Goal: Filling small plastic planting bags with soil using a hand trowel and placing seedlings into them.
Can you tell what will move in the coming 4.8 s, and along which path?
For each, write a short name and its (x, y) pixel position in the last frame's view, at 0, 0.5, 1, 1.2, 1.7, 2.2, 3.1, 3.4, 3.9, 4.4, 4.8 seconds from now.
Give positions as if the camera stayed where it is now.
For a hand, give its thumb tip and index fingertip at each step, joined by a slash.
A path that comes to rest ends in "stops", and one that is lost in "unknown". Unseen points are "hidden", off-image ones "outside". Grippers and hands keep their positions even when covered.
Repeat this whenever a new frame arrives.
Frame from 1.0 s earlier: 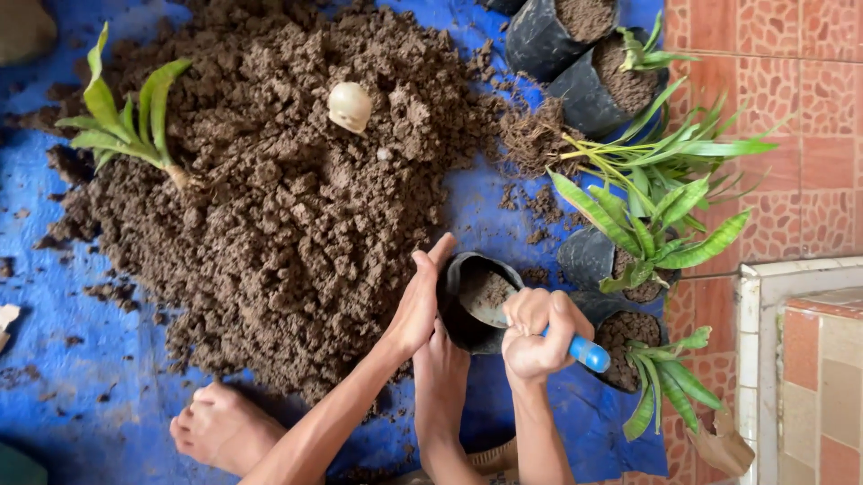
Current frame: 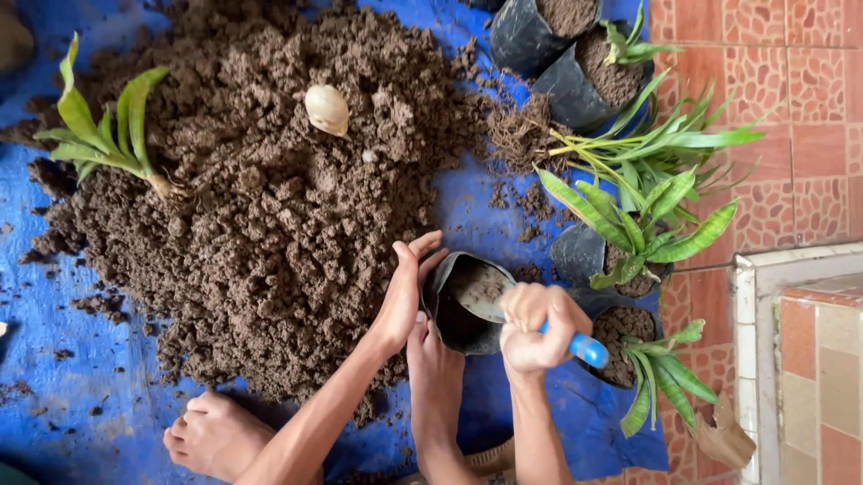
left hand: (395, 230)/(441, 226) (392, 237)/(437, 228) (385, 244)/(433, 235) (390, 249)/(432, 240) (407, 253)/(431, 247) (402, 251)/(430, 255) (381, 248)/(426, 256) (377, 251)/(423, 258) (380, 246)/(430, 259) (374, 251)/(422, 264) (379, 250)/(420, 261)
right hand: (558, 290)/(535, 323) (556, 280)/(532, 317) (544, 294)/(525, 331) (552, 300)/(532, 339) (559, 297)/(534, 332) (556, 291)/(534, 326) (543, 289)/(533, 317) (521, 324)/(519, 341) (511, 300)/(517, 333) (523, 302)/(524, 333) (532, 305)/(533, 340)

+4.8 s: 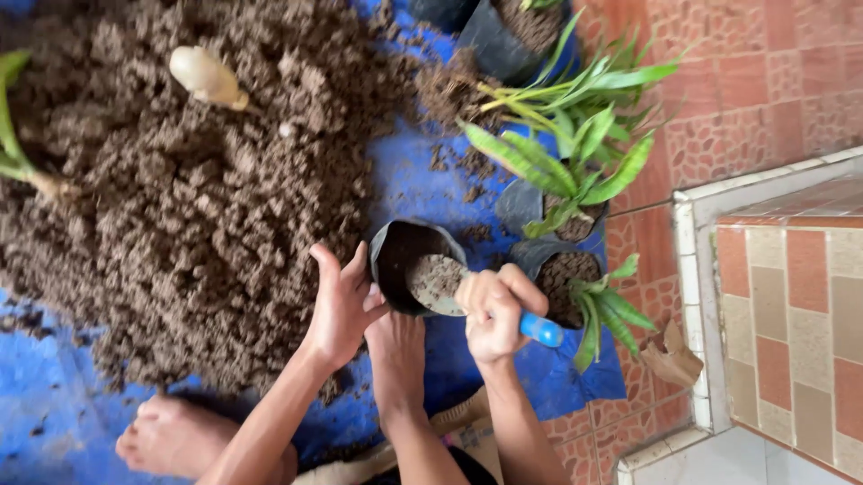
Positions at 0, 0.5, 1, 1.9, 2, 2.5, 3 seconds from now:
hand trowel with blue handle: (480, 302) (467, 308) (467, 301) (455, 294) (464, 293) (449, 297) (450, 285)
left hand: (312, 242)/(368, 247) (312, 248)/(368, 252) (313, 247)/(369, 250) (299, 247)/(362, 252) (297, 247)/(362, 252) (328, 259)/(366, 250) (327, 257)/(368, 245)
right hand: (482, 282)/(487, 317) (485, 292)/(487, 327) (460, 297)/(474, 326) (460, 282)/(466, 314) (463, 280)/(468, 313) (468, 282)/(469, 310) (470, 260)/(467, 292)

